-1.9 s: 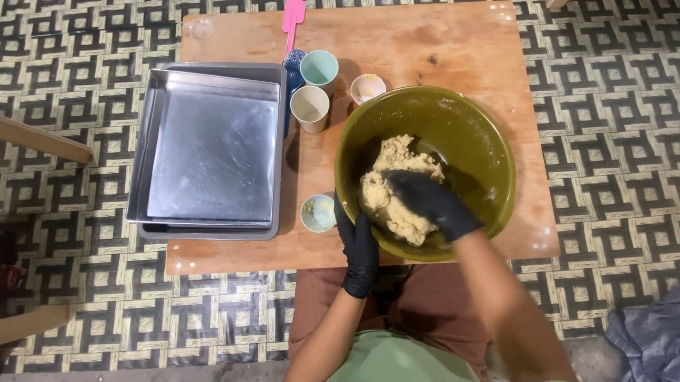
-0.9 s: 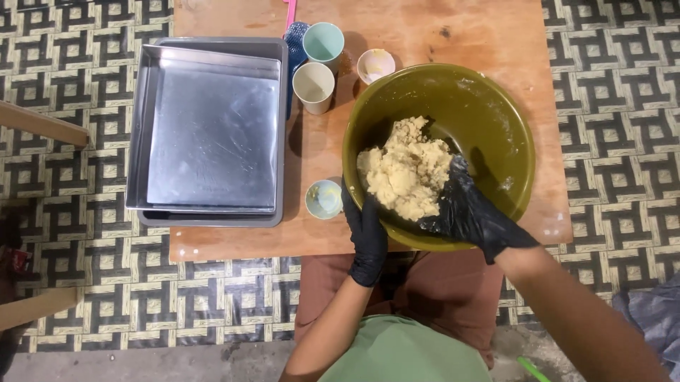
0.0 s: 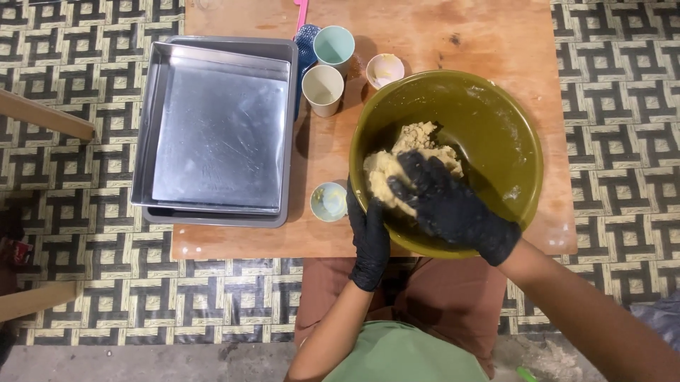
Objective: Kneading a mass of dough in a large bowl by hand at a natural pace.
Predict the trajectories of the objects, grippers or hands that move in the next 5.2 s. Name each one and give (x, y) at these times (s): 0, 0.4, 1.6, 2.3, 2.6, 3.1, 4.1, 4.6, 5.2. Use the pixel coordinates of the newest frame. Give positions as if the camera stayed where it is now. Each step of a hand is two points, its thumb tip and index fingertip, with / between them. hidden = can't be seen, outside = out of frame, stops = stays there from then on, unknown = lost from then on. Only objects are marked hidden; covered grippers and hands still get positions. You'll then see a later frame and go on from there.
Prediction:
pale yellow dough: (409, 170) (413, 158) (403, 160) (420, 189) (426, 188) (422, 179) (419, 182) (431, 183) (424, 176)
left hand: (372, 186)/(345, 173) (373, 195)/(347, 186) (375, 204)/(348, 182) (371, 205)/(343, 190) (374, 206)/(345, 191) (371, 201)/(342, 184) (376, 207)/(349, 187) (371, 204)/(344, 185) (370, 204)/(345, 184)
right hand: (411, 209)/(390, 179) (387, 176)/(369, 150) (437, 111)/(426, 93) (414, 190)/(409, 171) (418, 227)/(410, 186) (434, 197)/(419, 162) (377, 130)/(387, 123) (402, 195)/(397, 177) (434, 174)/(419, 160)

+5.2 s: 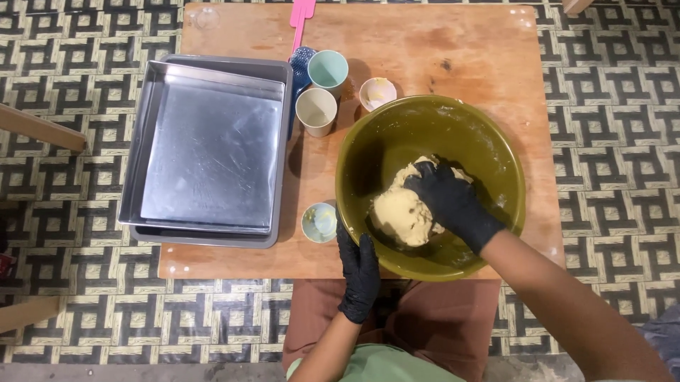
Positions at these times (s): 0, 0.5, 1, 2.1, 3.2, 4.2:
pale yellow dough: (415, 202) (412, 201) (425, 186) (403, 195) (403, 201) (409, 191)
right hand: (425, 200)/(411, 186) (426, 205)/(405, 175) (377, 206)/(376, 200) (437, 197)/(416, 161) (366, 136)/(380, 142) (418, 175)/(380, 168)

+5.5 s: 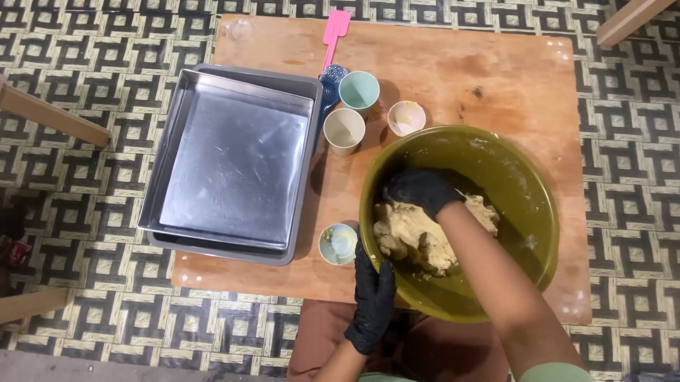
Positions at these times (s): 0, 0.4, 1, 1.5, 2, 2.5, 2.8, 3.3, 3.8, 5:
pale yellow dough: (427, 231) (440, 245) (455, 251) (465, 254) (458, 243) (458, 241) (467, 223) (447, 214) (445, 238) (445, 250)
large olive green bowl: (459, 223) (461, 231) (464, 237) (466, 234) (460, 228) (460, 224) (459, 216) (459, 214) (461, 235) (463, 246)
right hand: (386, 189)/(387, 178) (450, 228)/(434, 228) (411, 267)/(410, 252) (455, 296)/(448, 284) (438, 303)/(457, 275) (476, 279)/(475, 222) (508, 234)/(497, 195) (473, 202)/(463, 180) (463, 250)/(455, 210) (436, 271)/(460, 204)

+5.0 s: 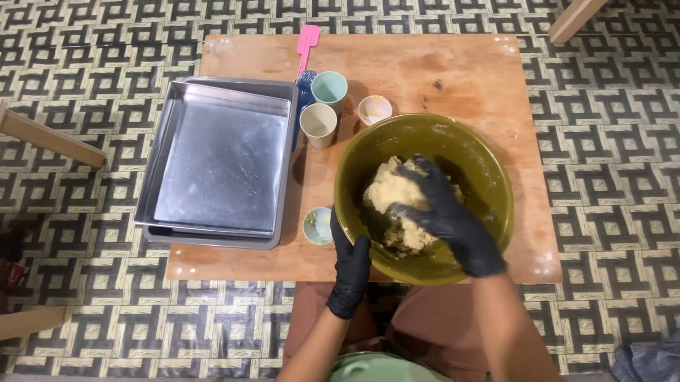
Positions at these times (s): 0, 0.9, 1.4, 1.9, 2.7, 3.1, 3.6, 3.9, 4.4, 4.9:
pale yellow dough: (406, 201) (414, 200) (427, 199) (425, 199) (412, 199) (413, 195) (413, 194) (413, 197) (418, 190) (410, 197)
right hand: (400, 219)/(415, 160) (369, 184)/(371, 185) (381, 244)/(379, 231) (426, 236)/(428, 172) (399, 178)/(400, 143) (420, 234)/(411, 162) (438, 216)/(415, 180) (430, 212)/(422, 180) (437, 188)/(446, 161) (396, 145)/(407, 144)

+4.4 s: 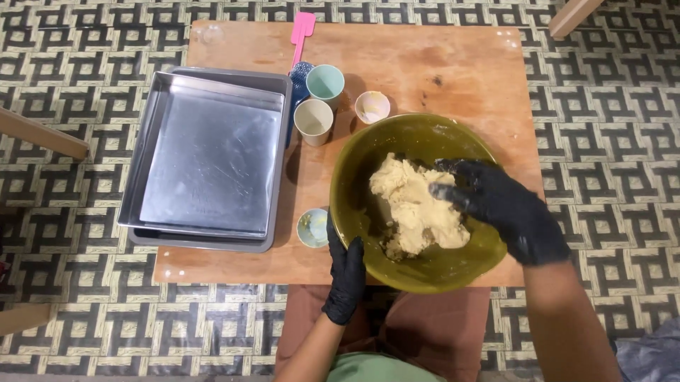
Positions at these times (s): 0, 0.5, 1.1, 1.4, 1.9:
pale yellow dough: (418, 204) (408, 207) (396, 220) (407, 211) (393, 222)
right hand: (437, 203)/(447, 174) (395, 153)/(405, 150) (426, 226)/(418, 199) (455, 157)/(433, 149) (359, 176)/(364, 165)

